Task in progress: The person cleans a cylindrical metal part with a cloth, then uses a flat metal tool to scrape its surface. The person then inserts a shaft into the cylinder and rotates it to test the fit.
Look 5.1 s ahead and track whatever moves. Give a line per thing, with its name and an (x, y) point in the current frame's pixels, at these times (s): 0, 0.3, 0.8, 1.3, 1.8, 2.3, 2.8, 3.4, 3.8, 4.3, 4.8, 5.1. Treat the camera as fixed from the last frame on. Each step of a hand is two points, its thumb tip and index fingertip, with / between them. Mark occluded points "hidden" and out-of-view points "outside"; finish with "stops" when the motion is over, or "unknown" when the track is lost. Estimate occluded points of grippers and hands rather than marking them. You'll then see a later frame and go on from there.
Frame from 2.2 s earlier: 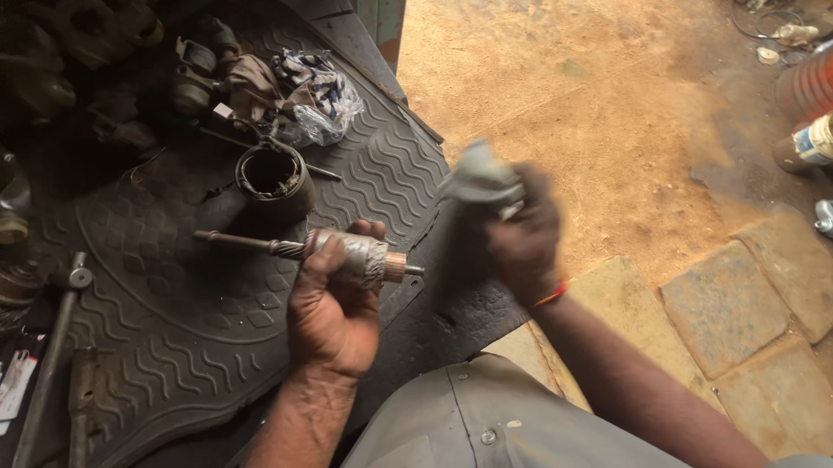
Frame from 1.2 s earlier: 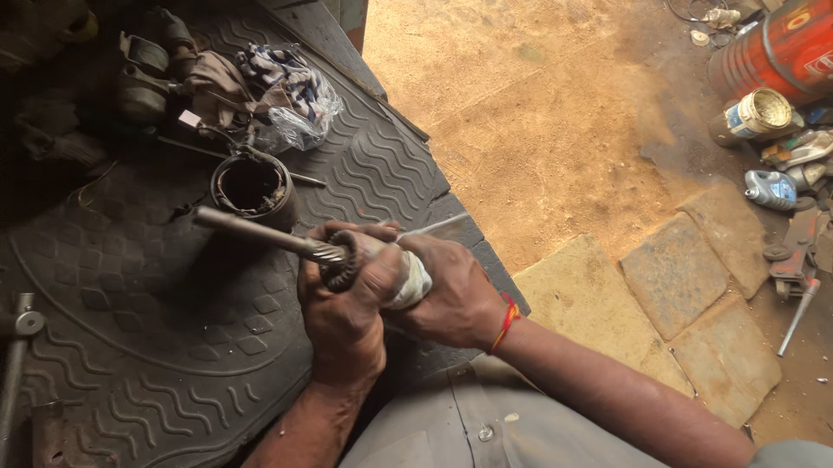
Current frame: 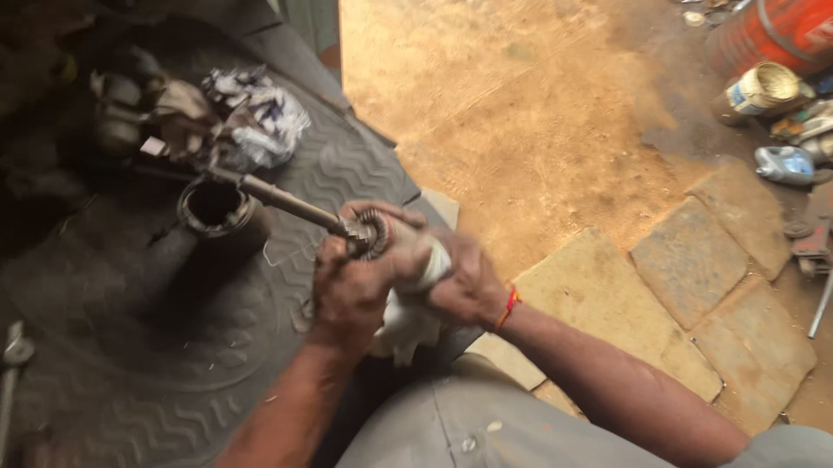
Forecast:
metal motor armature with shaft: (371, 235) (394, 218) (383, 213) (347, 250) (370, 218) (335, 238) (216, 377) (267, 360) (332, 263) (343, 254) (360, 250) (350, 248)
stained white cloth: (411, 306) (398, 333) (401, 331) (456, 332) (410, 278) (408, 264) (404, 219) (186, 373) stops
flat metal hacksaw blade: hidden hidden hidden hidden hidden hidden hidden hidden (423, 343) (527, 196) (535, 178) (502, 188)
left hand: (428, 249)/(410, 213) (437, 252)/(416, 182) (445, 235)/(423, 196) (328, 218)/(367, 228) (378, 201)/(411, 223) (338, 216)/(374, 223) (145, 351)/(248, 330) (230, 322)/(288, 317) (303, 219)/(343, 239) (316, 213)/(345, 224) (340, 221)/(361, 224) (321, 219)/(353, 224)
right hand: (404, 283)/(409, 258) (402, 260)/(387, 212) (390, 274)/(388, 246) (484, 334)/(454, 300) (412, 321)/(401, 285) (415, 294)/(404, 260) (392, 232)/(381, 206) (356, 380)/(342, 342) (475, 346)/(468, 339) (550, 242)/(532, 230) (473, 257)/(475, 242) (468, 255)/(464, 243)

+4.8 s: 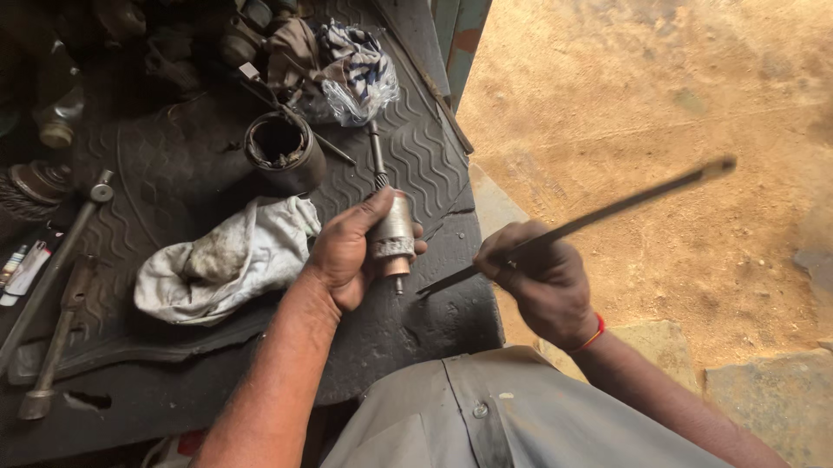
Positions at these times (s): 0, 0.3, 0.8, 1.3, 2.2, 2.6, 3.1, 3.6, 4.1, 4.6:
metal motor armature with shaft: (391, 225) (382, 219) (381, 220) (379, 217) (380, 213) (381, 213) (388, 205) (391, 202) (397, 198) (383, 184)
flat metal hacksaw blade: (575, 226) (541, 223) (528, 193) (492, 239) (460, 263) (466, 266) (468, 255) (459, 244) (465, 255) (418, 224)
left hand: (382, 192)/(403, 203) (367, 184)/(396, 200) (348, 177)/(397, 204) (358, 177)/(397, 199) (355, 181)/(398, 194) (353, 182)/(397, 192) (363, 176)/(402, 193) (367, 181)/(408, 192) (370, 182)/(410, 189) (355, 172)/(395, 178)
right hand: (484, 274)/(490, 261) (480, 271)/(480, 258) (515, 219)/(495, 202) (476, 245)/(466, 240) (451, 270)/(415, 236) (449, 263)/(422, 232) (456, 258)/(425, 226) (451, 256)/(420, 221) (449, 260)/(421, 228) (392, 223)/(388, 188)

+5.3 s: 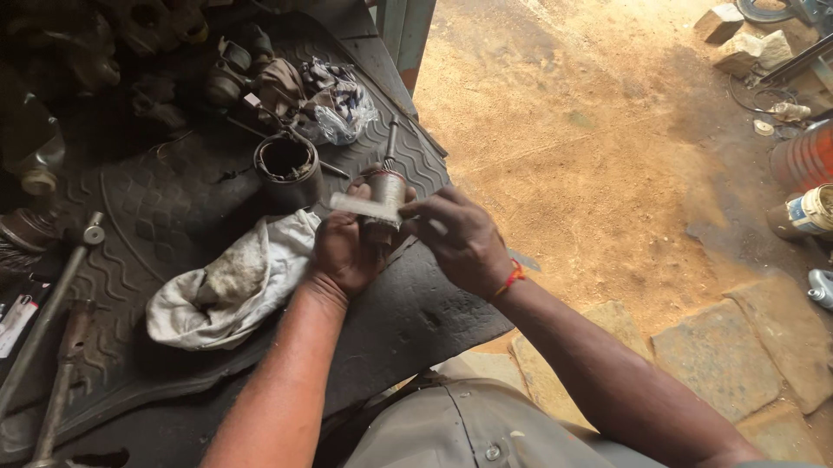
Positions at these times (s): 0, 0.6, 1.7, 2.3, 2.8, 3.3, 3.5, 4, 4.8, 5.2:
metal motor armature with shaft: (384, 196) (393, 201) (404, 208) (399, 206) (394, 202) (400, 200) (398, 201) (401, 200) (413, 193) (411, 197)
flat metal hacksaw blade: (436, 229) (458, 238) (467, 256) (462, 256) (472, 235) (480, 230) (457, 235) (487, 227) (481, 230) (487, 223)
left hand: (358, 182)/(384, 172) (358, 185)/(388, 169) (323, 175)/(396, 173) (323, 175)/(395, 174) (319, 175)/(399, 172) (323, 176)/(400, 173) (324, 173)/(398, 172) (323, 174)/(399, 173) (328, 171)/(406, 168) (325, 171)/(403, 166)
right hand: (409, 229)/(405, 216) (426, 242)/(423, 229) (433, 248)/(425, 233) (430, 252)/(425, 236) (444, 233)/(441, 217) (445, 234)/(443, 217) (434, 244)/(430, 224) (449, 229)/(446, 213) (441, 241)/(439, 219) (450, 225)/(448, 207)

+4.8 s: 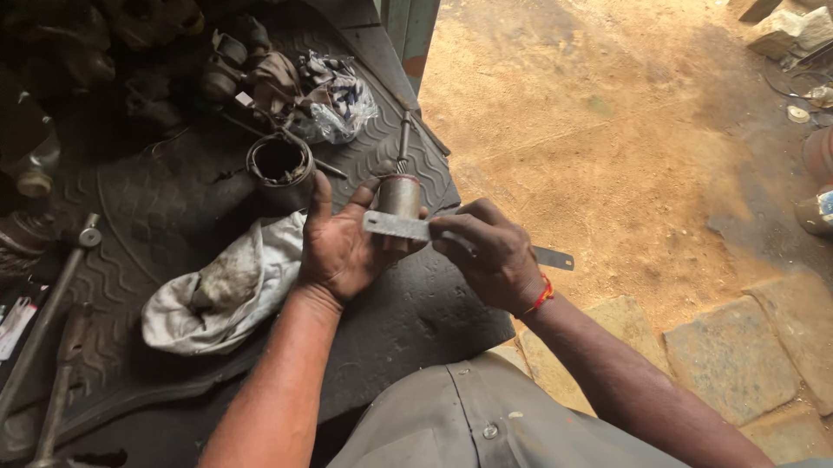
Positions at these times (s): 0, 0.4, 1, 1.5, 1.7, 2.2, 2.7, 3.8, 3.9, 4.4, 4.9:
metal motor armature with shaft: (398, 200) (395, 204) (393, 201) (400, 215) (426, 221) (406, 232) (415, 223) (421, 225) (422, 225) (433, 221) (429, 221)
flat metal hacksaw blade: (469, 241) (476, 233) (468, 232) (501, 240) (518, 258) (530, 268) (500, 275) (504, 242) (489, 247) (496, 241) (490, 240)
left hand: (305, 179)/(392, 173) (302, 180)/(389, 170) (302, 176)/(386, 167) (394, 195)/(402, 188) (440, 217)/(429, 193) (419, 209)/(397, 200) (424, 203)/(407, 183) (428, 204)/(412, 199) (433, 204)/(417, 197) (443, 200)/(424, 196) (447, 199)/(419, 198)
right hand: (426, 251)/(425, 228) (436, 235)/(434, 216) (432, 234)/(431, 215) (475, 243)/(478, 226) (491, 259)/(495, 239) (501, 271)/(504, 250) (472, 283)/(468, 262) (475, 254)/(466, 237) (470, 265)/(460, 245) (477, 255)/(466, 234) (475, 260)/(464, 236)

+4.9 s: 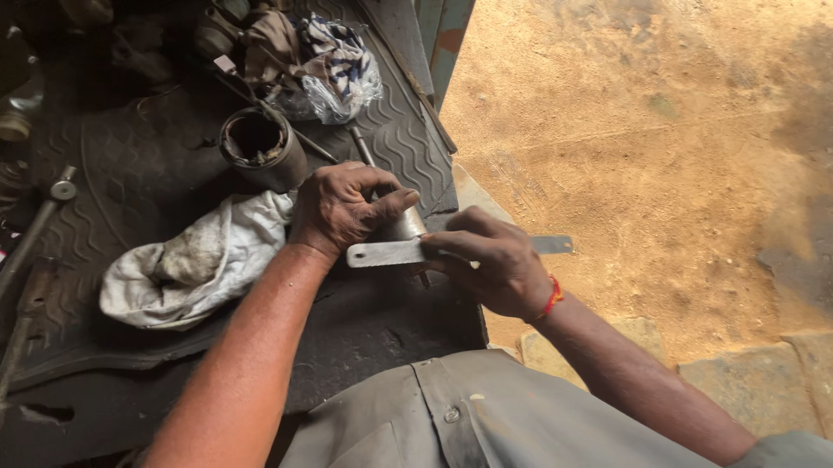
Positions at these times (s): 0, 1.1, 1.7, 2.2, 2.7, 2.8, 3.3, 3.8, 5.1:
metal motor armature with shaft: (402, 220) (411, 219) (405, 220) (412, 219) (407, 222) (409, 218) (411, 216) (414, 213) (409, 201)
flat metal hacksaw blade: (459, 250) (466, 249) (456, 253) (478, 249) (462, 253) (472, 248) (474, 250) (475, 254) (451, 247)
left hand: (420, 200)/(398, 194) (427, 190)/(400, 187) (416, 188)/(398, 187) (420, 190)/(400, 188) (422, 190)/(399, 186) (421, 190)/(398, 187) (424, 188)/(397, 188) (433, 188)/(403, 180) (415, 151)/(407, 160)
right hand: (440, 268)/(432, 241) (446, 262)/(440, 238) (448, 269)/(441, 245) (447, 259)/(440, 234) (443, 268)/(435, 246) (445, 263)/(438, 242) (440, 262)/(433, 237) (454, 253)/(451, 235) (445, 253)/(431, 232)

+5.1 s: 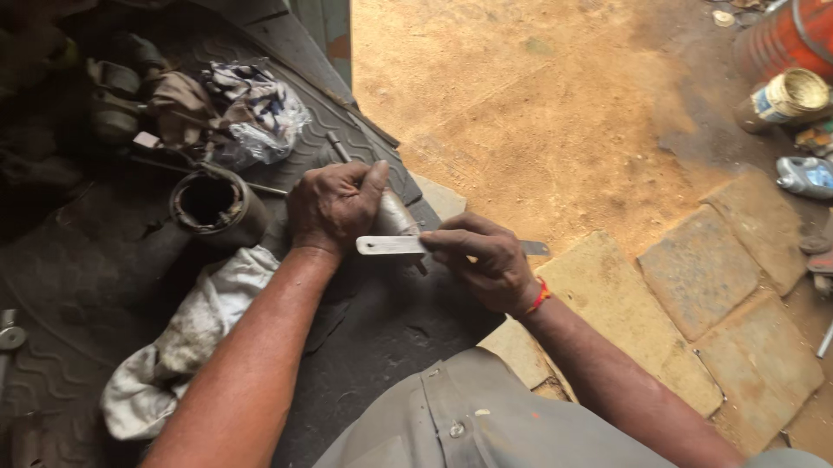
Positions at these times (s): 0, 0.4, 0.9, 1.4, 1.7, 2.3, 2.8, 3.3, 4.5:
flat metal hacksaw blade: (452, 246) (460, 234) (476, 230) (464, 231) (459, 237) (500, 225) (485, 232) (473, 243) (479, 234)
left hand: (383, 163)/(375, 175) (384, 169)/(373, 184) (381, 173)/(371, 186) (383, 173)/(373, 185) (385, 175)/(374, 187) (393, 179)/(380, 190) (398, 178)/(376, 190) (404, 179)/(377, 189) (408, 180)/(380, 193)
right hand: (446, 254)/(427, 238) (445, 243)/(435, 224) (443, 240)/(431, 225) (455, 239)/(441, 228) (441, 250)/(428, 236) (469, 237)/(456, 224) (468, 248)/(457, 236) (462, 261)/(450, 247) (466, 244)/(457, 232)

